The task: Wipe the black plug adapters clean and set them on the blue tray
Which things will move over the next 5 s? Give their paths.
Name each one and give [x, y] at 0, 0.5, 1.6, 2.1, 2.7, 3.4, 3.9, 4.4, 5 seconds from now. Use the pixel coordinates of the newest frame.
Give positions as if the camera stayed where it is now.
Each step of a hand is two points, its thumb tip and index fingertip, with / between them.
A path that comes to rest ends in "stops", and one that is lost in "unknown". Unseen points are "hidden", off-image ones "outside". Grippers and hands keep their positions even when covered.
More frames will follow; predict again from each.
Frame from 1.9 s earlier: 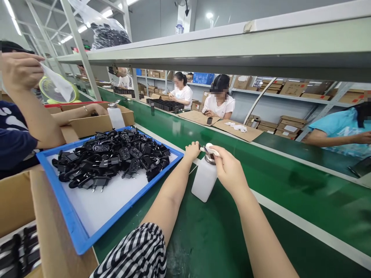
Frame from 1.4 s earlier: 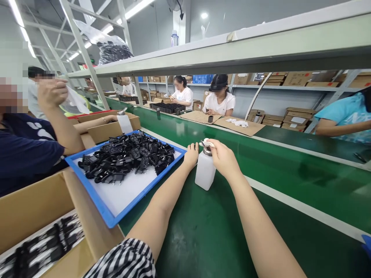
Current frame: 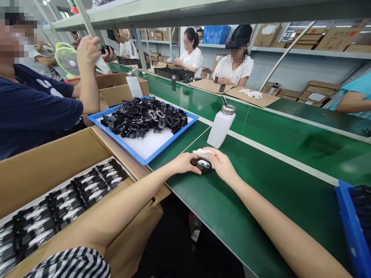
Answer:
white wiping cloth: [202, 153] [215, 154] [230, 157] stops
black two-pin plug cap: hidden hidden hidden [137, 130] [198, 159] [207, 155] [202, 159] [201, 160] [207, 158]
left hand: [201, 173]/[201, 164] [201, 173]/[202, 165] [143, 136]/[145, 131] [142, 131]/[138, 126] [192, 149]/[191, 148] [202, 156]/[204, 151] [199, 167]/[199, 156] [198, 168]/[199, 157] [197, 167]/[197, 162]
right hand: [209, 153]/[202, 150] [217, 149]/[208, 149] [237, 145]/[233, 147] [220, 147]/[216, 141] [206, 160]/[199, 156] [206, 159]/[205, 155] [202, 162]/[203, 161] [203, 166]/[203, 159] [204, 168]/[206, 164]

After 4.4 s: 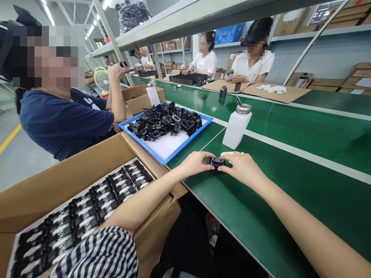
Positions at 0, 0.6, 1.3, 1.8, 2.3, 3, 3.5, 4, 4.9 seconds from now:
black adapter body: [217, 166] [222, 162] [219, 164] [219, 165] [219, 164] [218, 165] [217, 165] [222, 180] hidden
black two-pin plug cap: [217, 161] [223, 159] [219, 161] [219, 161] [219, 161] [218, 162] [217, 160] [222, 175] hidden
left hand: [214, 168]/[215, 158] [212, 167]/[212, 163] [212, 167]/[211, 162] [212, 166]/[214, 161] [214, 169]/[214, 161] [214, 172]/[210, 164] [216, 169]/[214, 161] [214, 179]/[212, 176] [218, 205]/[213, 194]
right hand: [219, 166]/[219, 160] [220, 168]/[222, 164] [222, 167]/[223, 164] [221, 167]/[224, 165] [219, 168]/[224, 167] [221, 168]/[223, 168] [220, 169]/[222, 165] [223, 188]/[228, 181] unknown

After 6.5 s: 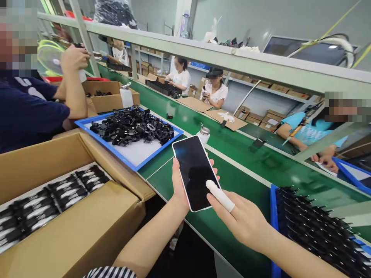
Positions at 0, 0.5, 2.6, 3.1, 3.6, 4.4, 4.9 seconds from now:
white wiping cloth: [203, 169] [203, 169] [203, 169] [203, 169] [203, 169] [201, 170] [195, 162]
smartphone in white case: [195, 172] [197, 179] [364, 66] hidden hidden hidden hidden
black adapter body: [170, 117] [170, 117] [170, 117] [170, 117] [176, 139] [184, 173] [183, 172]
left hand: [177, 158]/[206, 156] [174, 162]/[213, 170] [238, 202]/[231, 196] [239, 206]/[237, 203] [239, 204]/[240, 198] [187, 184]/[189, 172] [184, 177]/[184, 171]
right hand: [222, 207]/[211, 198] [215, 210]/[211, 209] outside [226, 114]/[230, 110] unknown

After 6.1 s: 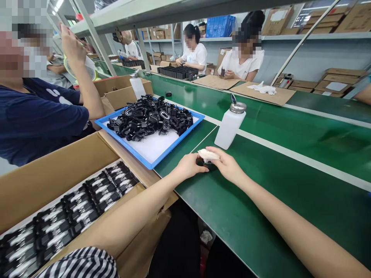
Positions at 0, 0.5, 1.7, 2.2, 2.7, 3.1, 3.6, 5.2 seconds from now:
white wiping cloth: [208, 155] [232, 164] [235, 173] [235, 173] [235, 173] [235, 173] [235, 173] [262, 121]
left hand: [209, 170]/[205, 161] [206, 171]/[203, 158] [202, 158]/[203, 152] [206, 166]/[205, 157] [206, 168]/[201, 160] [205, 170]/[204, 157] [207, 168]/[202, 162] unknown
right hand: [215, 156]/[208, 147] [232, 154]/[225, 147] [212, 163]/[209, 153] [209, 165]/[207, 155] [210, 164]/[211, 160] [210, 164]/[212, 160] [210, 166]/[211, 160] [244, 127]/[250, 123]

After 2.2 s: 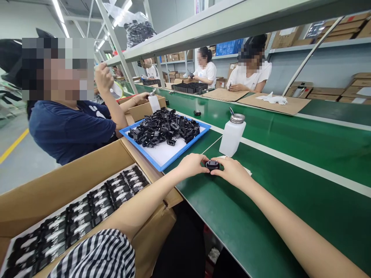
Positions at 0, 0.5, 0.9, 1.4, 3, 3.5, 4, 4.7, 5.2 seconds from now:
white wiping cloth: [247, 171] [247, 171] [247, 171] [247, 171] [265, 131] [273, 128] [286, 124] [233, 164] [215, 171]
black adapter body: [198, 114] [198, 114] [198, 114] [198, 114] [198, 114] [201, 122] [206, 138] [209, 180] [211, 180]
right hand: [212, 170]/[210, 161] [213, 169]/[214, 166] [213, 170]/[215, 166] [213, 171]/[214, 165] [249, 137]/[255, 132] unknown

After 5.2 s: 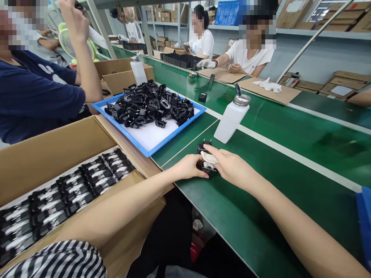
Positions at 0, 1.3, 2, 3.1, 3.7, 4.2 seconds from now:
white wiping cloth: [209, 158] [233, 168] stops
black two-pin plug cap: hidden [162, 120] [210, 162] [209, 162] [216, 162] [208, 156]
black adapter body: [202, 97] [202, 97] [202, 97] [202, 97] [202, 97] [282, 132]
left hand: [209, 176]/[209, 165] [161, 122]/[163, 120] [204, 175]/[206, 155] [206, 174]/[202, 165] [203, 173]/[204, 164] [197, 156]/[194, 158]
right hand: [217, 162]/[203, 146] [245, 138]/[239, 133] [213, 164]/[211, 163] [213, 171]/[217, 168] [213, 173]/[213, 168] [272, 133]/[285, 126]

